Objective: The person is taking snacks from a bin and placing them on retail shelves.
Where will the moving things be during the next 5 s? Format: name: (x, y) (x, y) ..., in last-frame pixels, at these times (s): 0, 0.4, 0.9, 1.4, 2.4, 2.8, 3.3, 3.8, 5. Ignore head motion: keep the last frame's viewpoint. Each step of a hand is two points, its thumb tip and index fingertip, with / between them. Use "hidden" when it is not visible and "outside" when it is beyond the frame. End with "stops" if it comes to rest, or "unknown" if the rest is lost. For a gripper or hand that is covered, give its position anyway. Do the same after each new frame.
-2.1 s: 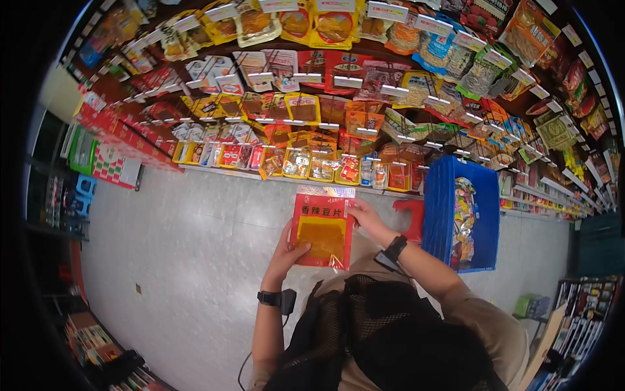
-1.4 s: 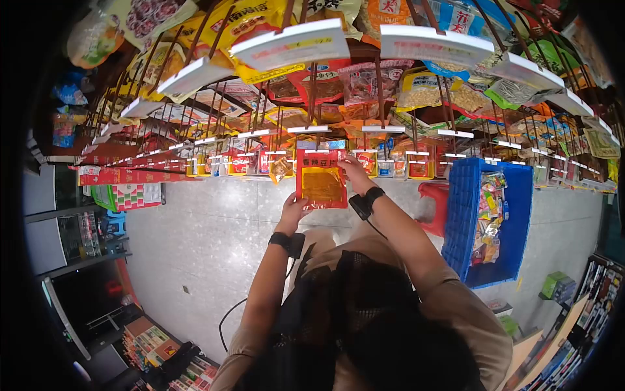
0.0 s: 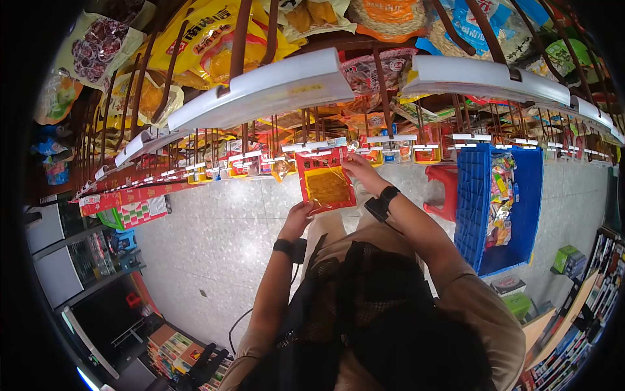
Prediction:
red and yellow spicy tofu packet: (325, 178) (324, 162) (322, 148) (321, 118) stops
white and red vegetarian fish snack pouch: hidden hidden hidden hidden (488, 232) (488, 232) (484, 215) (526, 241) (347, 338)
left hand: (312, 202)/(314, 201) (305, 181)/(309, 181) (308, 171)/(309, 172) (301, 213)/(301, 205) (379, 276)/(381, 274) (474, 273)/(475, 271) (492, 230)/(485, 227) (519, 255)/(517, 252) (352, 352)/(350, 343)
right hand: (344, 163)/(341, 162) (342, 183)/(340, 182) (341, 160)/(341, 162) (340, 146)/(339, 146) (472, 283)/(469, 280) (498, 255)/(494, 255) (483, 225)/(482, 225) (528, 265)/(526, 261) (356, 349)/(349, 336)

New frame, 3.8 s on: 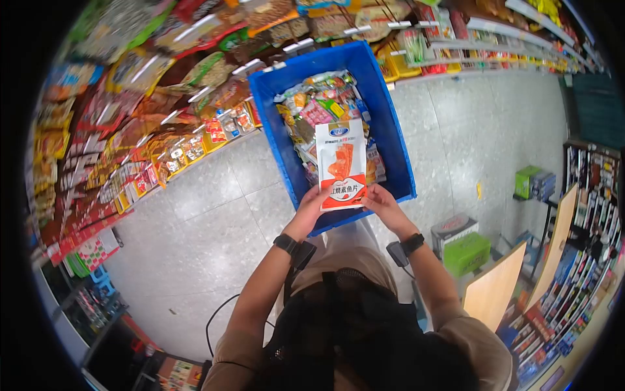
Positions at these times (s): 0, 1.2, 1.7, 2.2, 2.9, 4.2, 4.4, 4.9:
white and red vegetarian fish snack pouch: (342, 164) (150, 298) (100, 254) (88, 237) (86, 253) (90, 266) (91, 266) (91, 261)
left hand: (329, 188)/(336, 185) (155, 311)/(156, 304) (105, 266)/(107, 260) (90, 253)/(91, 244) (92, 266)/(91, 253) (92, 275)/(91, 267) (93, 276)/(92, 267) (93, 267)/(93, 260)
right hand: (364, 199)/(362, 195) (152, 307)/(151, 297) (92, 254)/(95, 249) (84, 242)/(85, 234) (83, 261)/(84, 253) (84, 266)/(87, 261) (85, 266)/(88, 262) (91, 267)/(91, 261)

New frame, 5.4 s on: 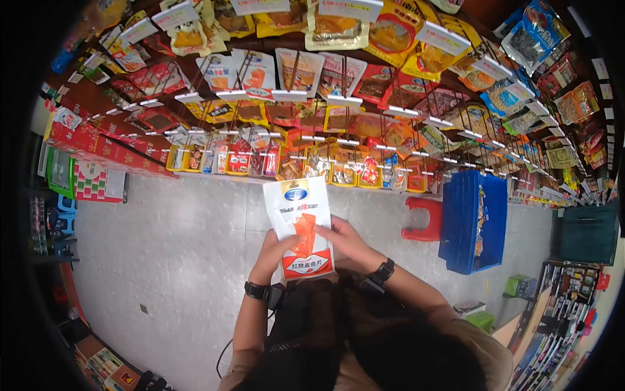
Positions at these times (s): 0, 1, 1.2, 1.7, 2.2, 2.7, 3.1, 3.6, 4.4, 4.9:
white and red vegetarian fish snack pouch: (301, 228) (390, 193) (408, 190) (394, 203) (290, 228) (245, 242) (264, 197) (249, 124) (244, 108) (254, 106)
left hand: (300, 236)/(301, 222) (400, 183)/(399, 182) (418, 178)/(416, 179) (404, 198)/(402, 199) (280, 247)/(279, 241) (226, 253)/(228, 248) (228, 192)/(231, 186) (220, 107)/(224, 107) (222, 86)/(223, 87) (228, 111)/(234, 111)
right hand: (318, 228)/(311, 223) (431, 190)/(419, 187) (448, 185)/(437, 187) (427, 191)/(418, 194) (314, 224)/(308, 227) (254, 241)/(252, 240) (274, 188)/(269, 189) (260, 105)/(255, 108) (258, 94)/(262, 98) (274, 83)/(278, 76)

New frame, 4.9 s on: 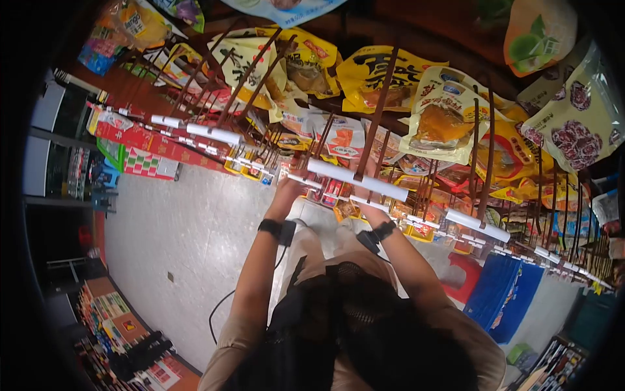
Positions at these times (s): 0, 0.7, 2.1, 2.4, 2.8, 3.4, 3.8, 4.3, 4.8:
white and red vegetarian fish snack pouch: (327, 166) (340, 133) hidden hidden hidden hidden hidden hidden hidden
small potato fries pouch: hidden hidden (502, 335) (502, 335) (500, 319) (504, 323) (530, 341) (544, 348) (554, 340)
left hand: (298, 175)/(305, 171) (317, 332)/(320, 330) (445, 373)/(445, 370) (470, 374)/(471, 372) (499, 326)/(498, 324) (503, 331)/(501, 331) (530, 347)/(526, 344) (546, 354)/(542, 349) (557, 345)/(554, 341)
right hand: (353, 166)/(359, 154) (427, 315)/(427, 317) (497, 365)/(495, 365) (512, 351)/(513, 348) (497, 322)/(497, 319) (507, 328)/(508, 321) (538, 338)/(533, 336) (553, 346)/(551, 343) (565, 338)/(563, 334)

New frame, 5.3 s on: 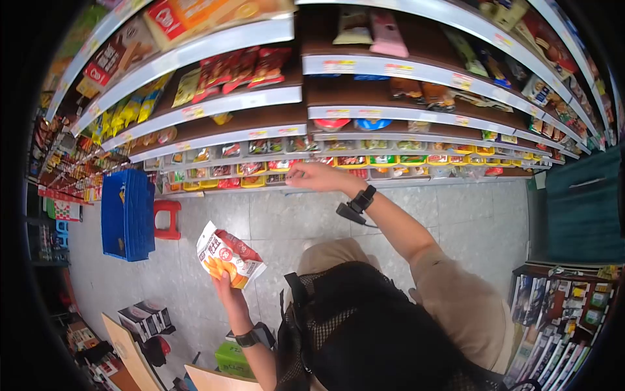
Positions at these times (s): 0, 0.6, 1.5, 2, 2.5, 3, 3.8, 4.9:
small potato fries pouch: (229, 256) (424, 258) (508, 195) (491, 211) (484, 175) (479, 134) (479, 138) hidden
left hand: (225, 273)/(216, 257) (429, 270)/(408, 257) (511, 205)/(502, 202) (493, 219)/(484, 215) (479, 189)/(476, 182) (476, 137)/(472, 126) (421, 326)/(423, 325) (302, 313)/(303, 310)
right hand: (291, 188)/(292, 181) (440, 273)/(432, 257) (514, 199)/(509, 192) (500, 208)/(495, 208) (491, 178)/(489, 181) (481, 130)/(480, 132) (454, 188)/(453, 190) (296, 193)/(298, 197)

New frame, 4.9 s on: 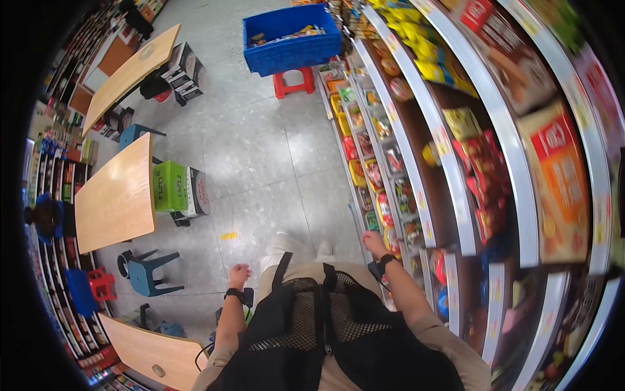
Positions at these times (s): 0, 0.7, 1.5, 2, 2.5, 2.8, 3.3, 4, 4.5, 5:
yellow and clear narrow snack packet: hidden hidden (284, 50) (284, 50) (284, 50) (279, 17) (242, 21) (314, 60) (329, 107) (308, 80)
left hand: (246, 266)/(249, 266) (228, 130)/(231, 133) (265, 21)/(268, 23) (289, 18)/(290, 22) (278, 19)/(279, 22) (264, 3)/(267, 0) (242, 9)/(246, 10) (304, 46)/(315, 46) (319, 91)/(325, 96) (304, 65)/(303, 72)
right hand: (365, 240)/(362, 242) (342, 144)/(339, 147) (307, 21)/(305, 23) (305, 23)/(306, 25) (300, 28)/(299, 31) (285, 6)/(284, 9) (247, 3)/(248, 4) (297, 54)/(305, 57) (312, 97)/(328, 103) (294, 70)/(307, 72)

